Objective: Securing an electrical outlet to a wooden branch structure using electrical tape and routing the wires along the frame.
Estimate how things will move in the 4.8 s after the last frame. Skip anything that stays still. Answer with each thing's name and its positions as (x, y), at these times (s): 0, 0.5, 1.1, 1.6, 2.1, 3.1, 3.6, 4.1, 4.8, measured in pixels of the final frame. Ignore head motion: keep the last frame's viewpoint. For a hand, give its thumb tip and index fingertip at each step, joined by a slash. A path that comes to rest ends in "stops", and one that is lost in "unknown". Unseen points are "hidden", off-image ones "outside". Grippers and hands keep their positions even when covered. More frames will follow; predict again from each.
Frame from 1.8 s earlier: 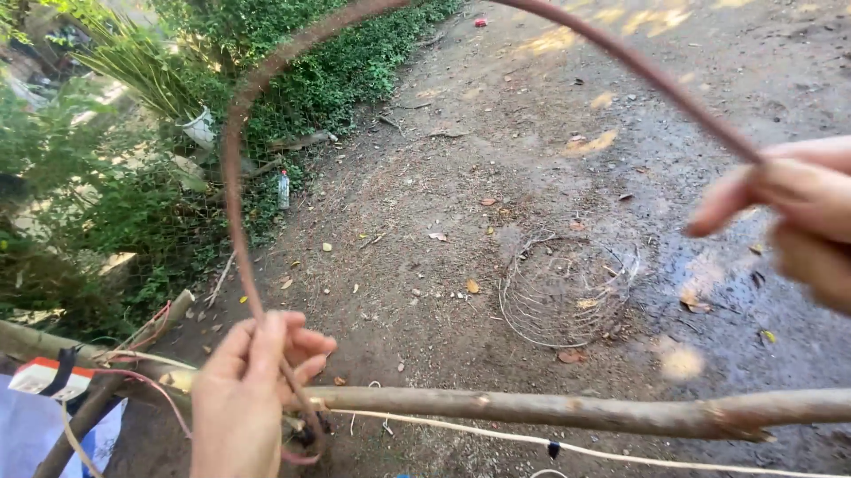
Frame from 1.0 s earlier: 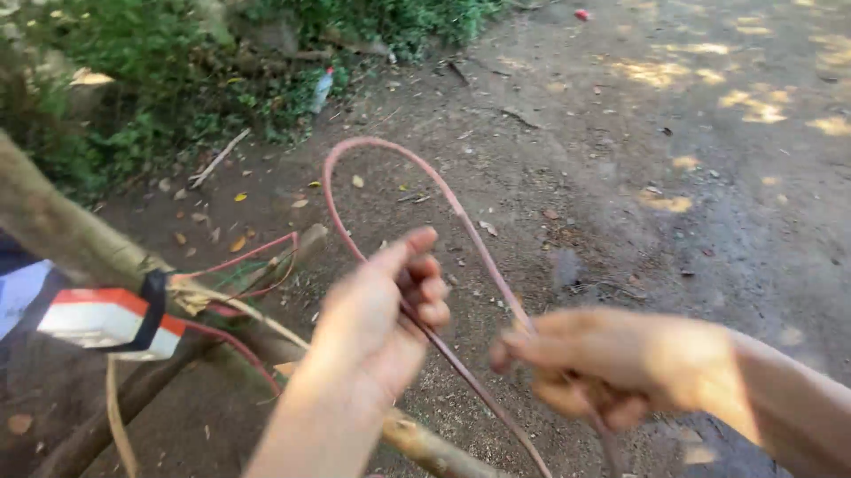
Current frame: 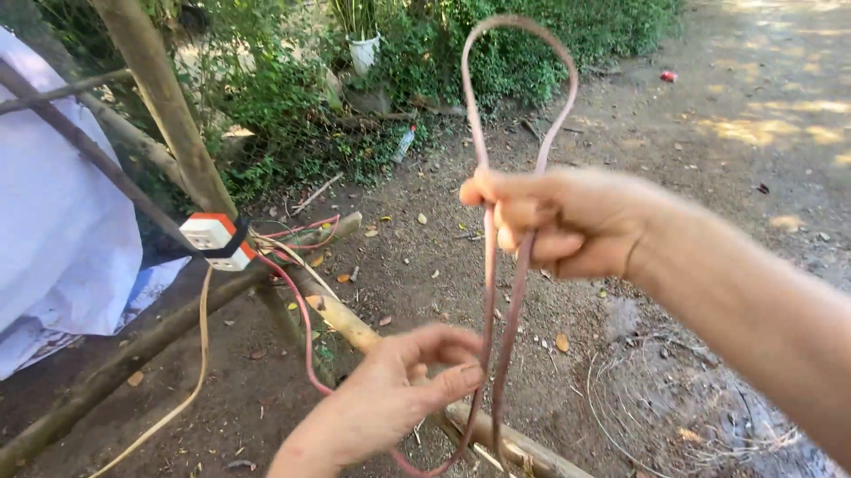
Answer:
pink electrical cable: (492, 252) (483, 241) (377, 257) (339, 215) (360, 223) (397, 254) (402, 272) (464, 261) (489, 206)
left hand: (479, 376)/(482, 367) (457, 350)/(461, 371) (374, 380)/(376, 364) (286, 316)/(278, 315) (310, 332)/(305, 334) (313, 357)/(329, 349) (330, 357)/(345, 354) (363, 413)/(384, 419) (360, 433)/(361, 429)
right hand: (487, 188)/(472, 209) (483, 216)/(460, 214) (372, 237)/(358, 249) (331, 222)/(327, 225) (345, 225)/(339, 227) (365, 220)/(360, 231) (355, 278)/(354, 283) (431, 217)/(420, 222) (456, 208)/(442, 201)

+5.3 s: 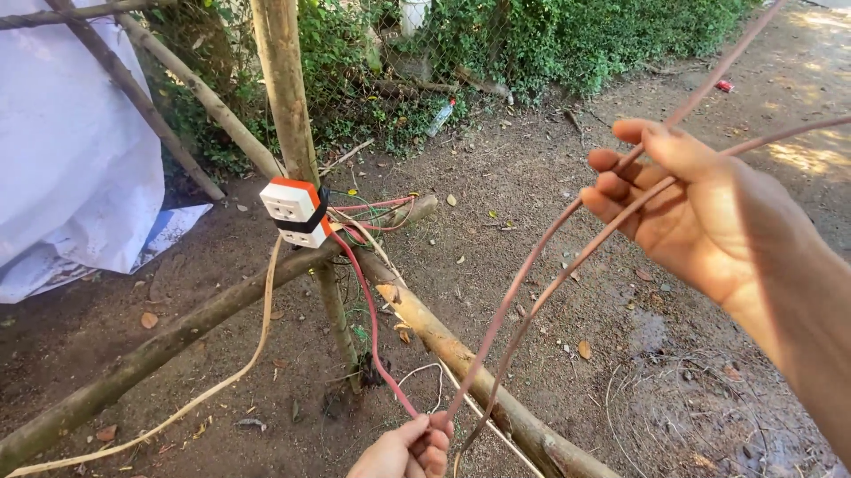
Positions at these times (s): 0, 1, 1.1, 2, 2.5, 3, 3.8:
pink electrical cable: (578, 206) (507, 314) (516, 287) (474, 218) (463, 161) (428, 160) (419, 227)
left hand: (426, 418)/(449, 418) (452, 358)/(470, 359) (455, 348)/(473, 353) (429, 262)/(441, 281) (383, 283)/(377, 266) (392, 296)/(391, 275) (409, 273)/(391, 238)
right hand: (646, 140)/(627, 132) (551, 375)/(607, 286) (521, 372)/(520, 300) (489, 202)/(473, 221) (486, 142)/(487, 166) (457, 151)/(452, 168) (406, 263)/(401, 273)

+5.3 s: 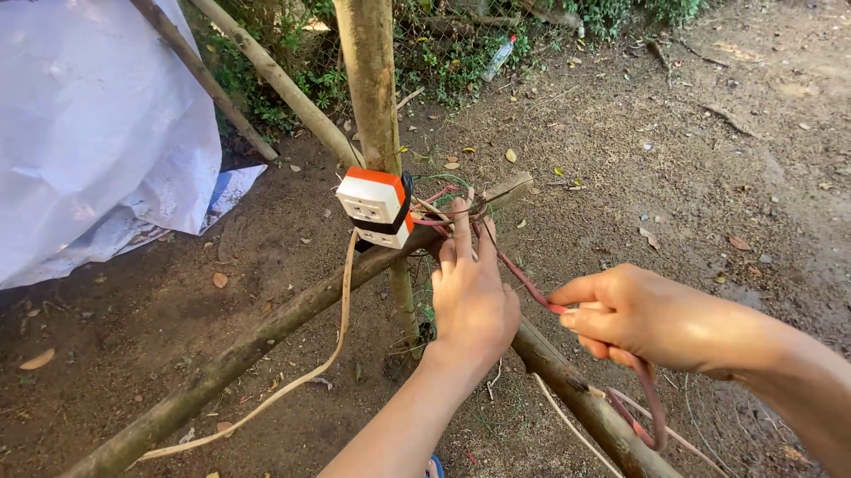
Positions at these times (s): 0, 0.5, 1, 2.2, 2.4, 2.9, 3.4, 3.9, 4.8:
pink electrical cable: (539, 296) (526, 311) (519, 333) (516, 341) (516, 341) (517, 340) (515, 334) (514, 336) (546, 350)
left hand: (495, 291)/(483, 221) (490, 306)/(494, 302) (405, 233)/(360, 211) (407, 226)/(355, 215) (407, 224)/(354, 212) (412, 213)/(351, 215) (410, 210)/(347, 192) (412, 207)/(356, 202) (584, 468)/(608, 474)
right hand: (560, 322)/(550, 339) (562, 369)/(541, 374) (558, 414)/(526, 370) (562, 440)/(531, 378) (556, 441)/(532, 378) (556, 443)/(530, 377) (550, 444)/(530, 375) (551, 445)/(531, 378) (578, 414)/(534, 401)

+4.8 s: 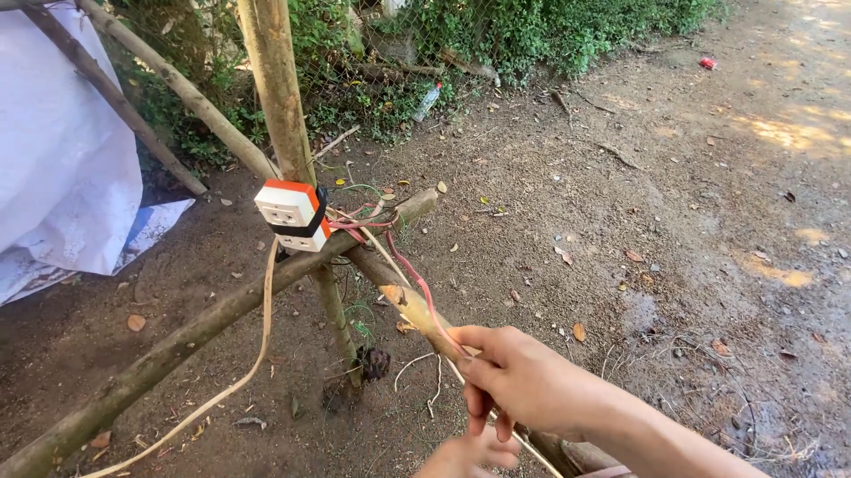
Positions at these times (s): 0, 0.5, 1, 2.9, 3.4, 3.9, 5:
pink electrical cable: (436, 319) (424, 312) (449, 283) (438, 119) (432, 54) (440, 49) (508, 337)
left hand: (490, 435)/(514, 442) (509, 474)/(498, 476) (576, 450)/outside (459, 33)/(458, 10) (431, 158)/(450, 106) (397, 137)/(408, 112) (407, 203)/(393, 213)
right hand: (460, 364)/(429, 362) (439, 345)/(426, 335) (402, 238)/(386, 236) (638, 5)/outside unknown

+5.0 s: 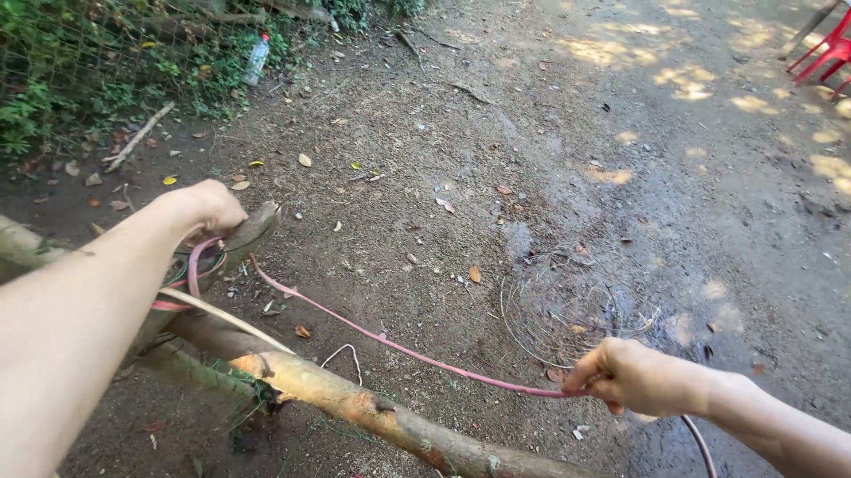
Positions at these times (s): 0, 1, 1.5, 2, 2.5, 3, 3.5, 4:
pink electrical cable: (406, 351) (390, 385) (334, 373) (420, 398) (404, 389) (405, 398) (465, 404) (489, 407)
left hand: (244, 217)/(228, 235) (216, 228)/(236, 222) (199, 236)/(195, 253) (284, 240)/(219, 237) (233, 259)/(223, 237) (245, 276)/(218, 236) (234, 261)/(224, 223) (244, 261)/(220, 221)
right hand: (596, 390)/(566, 401) (584, 427)/(555, 438) (600, 438)/(564, 451) (665, 443)/(634, 451) (679, 477)/outside (681, 472)/outside outside outside

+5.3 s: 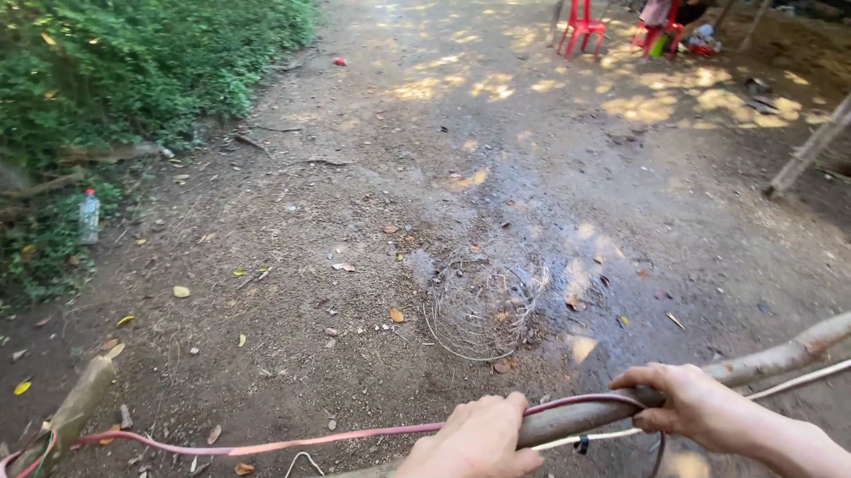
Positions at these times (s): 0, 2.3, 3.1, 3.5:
pink electrical cable: (386, 430) hidden (726, 376) (732, 376)
left hand: (540, 458)/(518, 431) (716, 407)/(687, 389) (824, 381)/(787, 357) outside/(820, 347)

